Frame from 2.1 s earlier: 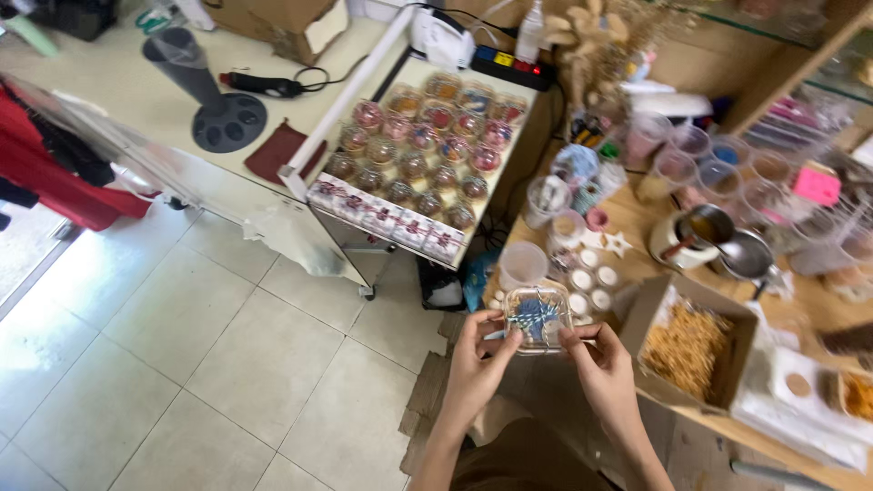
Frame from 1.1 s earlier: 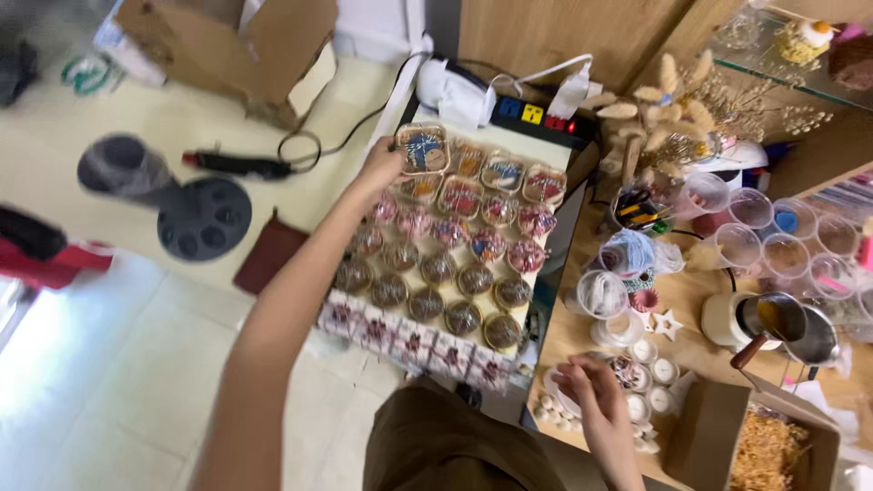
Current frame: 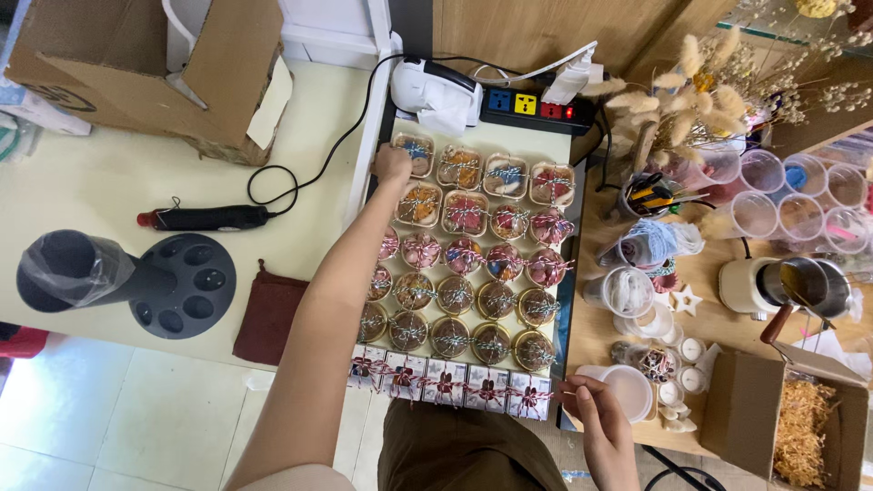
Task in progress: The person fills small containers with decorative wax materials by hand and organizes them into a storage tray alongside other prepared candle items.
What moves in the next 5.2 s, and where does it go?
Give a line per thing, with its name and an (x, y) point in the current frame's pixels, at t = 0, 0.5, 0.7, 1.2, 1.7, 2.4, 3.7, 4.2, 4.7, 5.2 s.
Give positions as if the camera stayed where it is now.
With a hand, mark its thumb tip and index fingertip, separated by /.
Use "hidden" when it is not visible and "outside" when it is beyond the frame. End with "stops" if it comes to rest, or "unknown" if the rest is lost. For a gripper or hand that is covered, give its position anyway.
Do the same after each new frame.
square twine-tied candle box with blue wax: (412, 154) (420, 155) (423, 153) (433, 159) stops
left hand: (400, 153)/(389, 145) (408, 153)/(403, 147) (413, 154)/(406, 146) (425, 141)/(405, 125) (619, 306)/(613, 306) outside outside outside outside outside
right hand: (585, 391)/(572, 379) (578, 388)/(566, 376) (577, 387)/(563, 375) (578, 399)/(566, 386) (635, 458)/(625, 435) outside outside outside outside outside

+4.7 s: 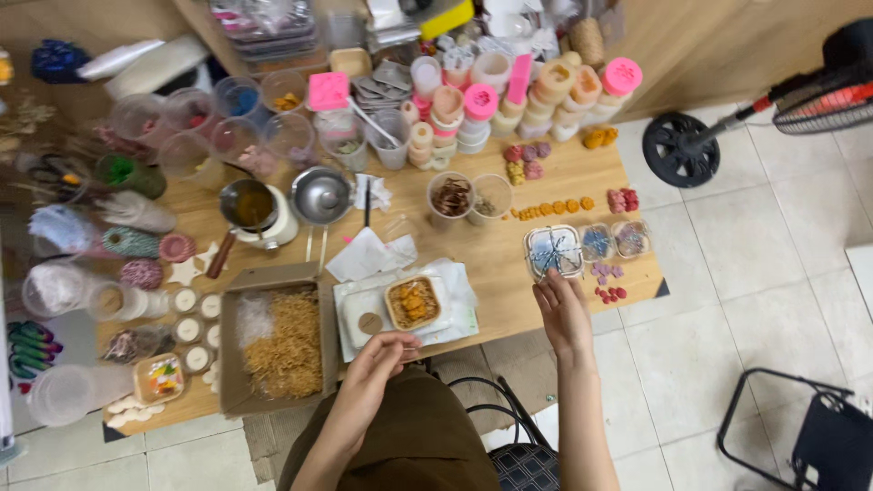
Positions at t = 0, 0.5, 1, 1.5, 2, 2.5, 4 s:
square twine-tied candle box with blue wax: (554, 252) (172, 393) outside outside outside outside hidden
left hand: (395, 345)/(414, 342) (158, 455)/(149, 408) outside outside outside outside outside
right hand: (555, 274)/(553, 267) (194, 422)/(209, 380) outside outside (58, 431)/(74, 413) (36, 438)/(59, 423) outside/(63, 472)

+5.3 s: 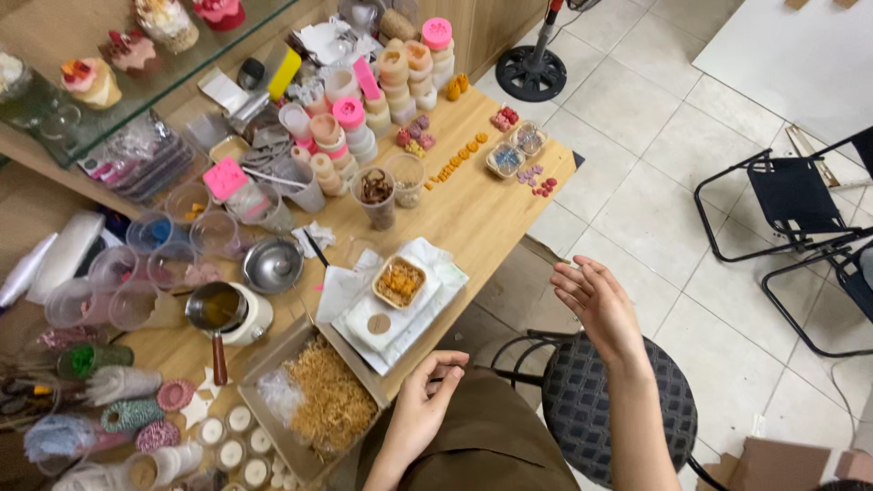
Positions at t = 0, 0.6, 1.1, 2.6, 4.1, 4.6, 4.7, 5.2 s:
square twine-tied candle box with blue and white wax: (506, 160) (506, 160) (506, 160) (287, 328) outside outside outside outside
square twine-tied candle box with purple wax: (528, 139) (528, 139) (528, 139) (350, 199) outside outside outside outside
left hand: (459, 372)/(464, 362) (441, 257)/(443, 252) (485, 191)/(484, 203) (287, 356)/(288, 350) outside outside outside outside
right hand: (591, 266)/(575, 259) (532, 121)/(523, 125) (552, 70)/(546, 70) (382, 186)/(379, 190) outside outside outside outside

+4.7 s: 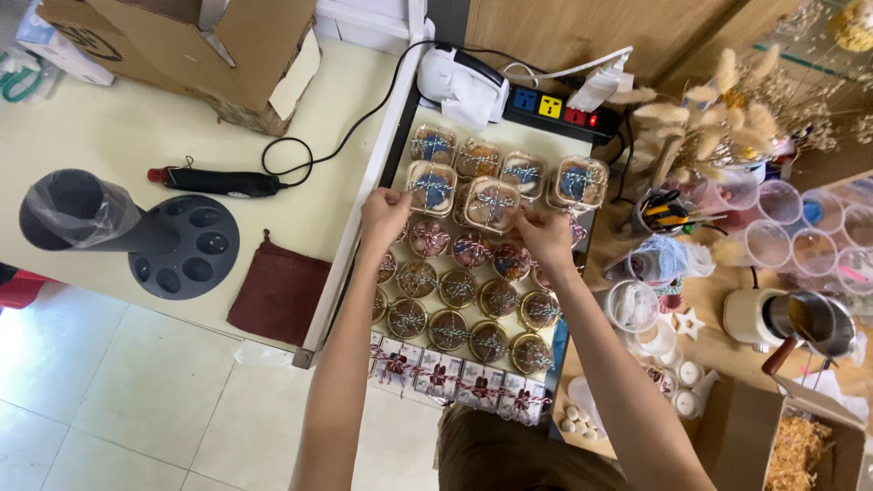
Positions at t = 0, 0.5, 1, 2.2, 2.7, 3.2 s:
square twine-tied candle box with blue and white wax: (431, 188) (440, 182) (474, 183) hidden hidden hidden
square twine-tied candle box with purple wax: (491, 205) (489, 196) (524, 203) hidden hidden hidden
left hand: (407, 193)/(400, 200) (417, 185)/(408, 192) (464, 220)/(439, 194) outside outside outside
right hand: (512, 211)/(511, 219) (507, 205)/(517, 204) (597, 278)/(601, 275) outside outside outside

